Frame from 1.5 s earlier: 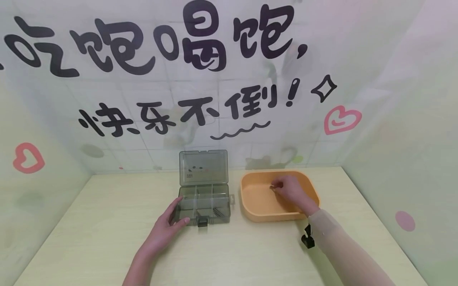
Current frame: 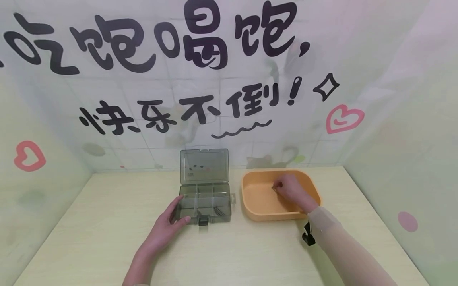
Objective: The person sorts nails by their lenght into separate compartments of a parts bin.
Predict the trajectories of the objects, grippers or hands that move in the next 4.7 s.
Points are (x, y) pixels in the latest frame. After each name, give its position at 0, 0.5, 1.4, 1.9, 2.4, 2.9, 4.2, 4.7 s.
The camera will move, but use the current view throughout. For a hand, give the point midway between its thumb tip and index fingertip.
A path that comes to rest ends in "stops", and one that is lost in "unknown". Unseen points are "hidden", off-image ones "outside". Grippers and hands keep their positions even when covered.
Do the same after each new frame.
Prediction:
small dark nail: (274, 188) (271, 186) (262, 186) (250, 186) (240, 188) (233, 186) (204, 198) (204, 198)
right hand: (268, 188) (263, 186) (255, 186) (243, 187) (234, 190) (227, 188) (198, 199) (199, 199)

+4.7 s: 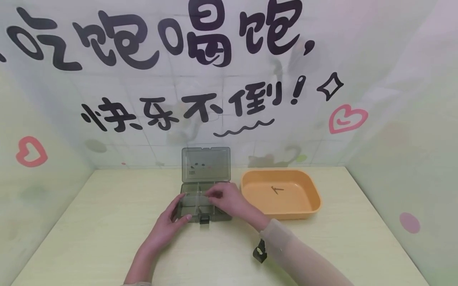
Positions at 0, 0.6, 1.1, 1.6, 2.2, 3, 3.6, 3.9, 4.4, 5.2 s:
right hand: (201, 198) (216, 189) (241, 185) (255, 186) (268, 184) (272, 185) (272, 189) (272, 189) (272, 188) (268, 183)

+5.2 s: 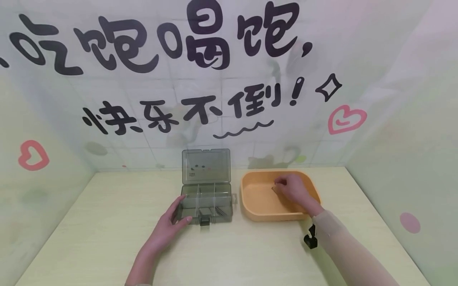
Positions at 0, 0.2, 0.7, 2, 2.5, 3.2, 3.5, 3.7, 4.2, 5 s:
small dark nail: (276, 184) (274, 182) (267, 184) (236, 186) (228, 190) (206, 200) (201, 201) (201, 201) (203, 200) hidden
right hand: (268, 184) (267, 183) (260, 184) (230, 186) (220, 190) (200, 201) (194, 203) (194, 202) (196, 201) (206, 192)

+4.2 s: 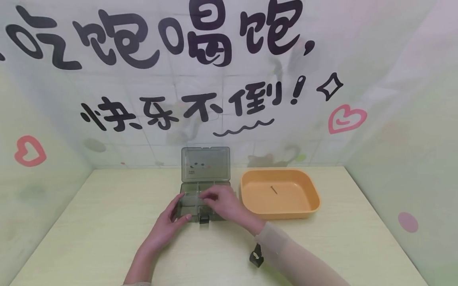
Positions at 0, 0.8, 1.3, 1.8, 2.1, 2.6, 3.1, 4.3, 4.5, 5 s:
right hand: (196, 199) (206, 191) (226, 184) (247, 181) (257, 180) (268, 180) (267, 183) (264, 189) stops

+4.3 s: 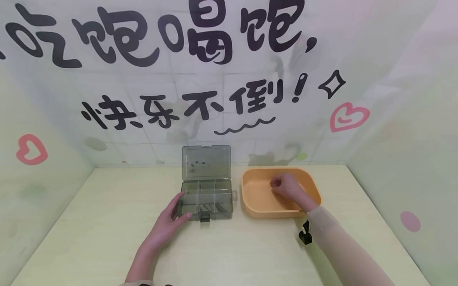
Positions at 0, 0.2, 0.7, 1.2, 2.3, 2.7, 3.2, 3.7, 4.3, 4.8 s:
small dark nail: (274, 188) (273, 187) (272, 187) (271, 186) (271, 182) (266, 183) (249, 184) (234, 189) (217, 193) (207, 196)
right hand: (265, 188) (265, 188) (265, 188) (264, 188) (264, 183) (258, 184) (243, 186) (227, 190) (212, 194) (202, 198)

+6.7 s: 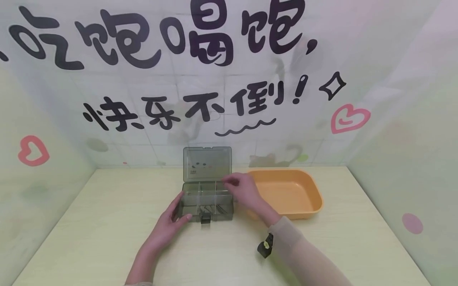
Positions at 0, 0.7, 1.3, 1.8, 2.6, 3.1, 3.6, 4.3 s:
gray translucent parts bin with hinged lid: (208, 185) (208, 185) (206, 185) (206, 186) (206, 188) (206, 189) (206, 192) (205, 197)
left hand: (181, 201) (174, 178) (181, 163) (180, 161) (178, 164) (175, 161) (176, 164) (177, 172)
right hand: (217, 183) (228, 168) (226, 161) (222, 161) (223, 157) (224, 156) (218, 160) (214, 174)

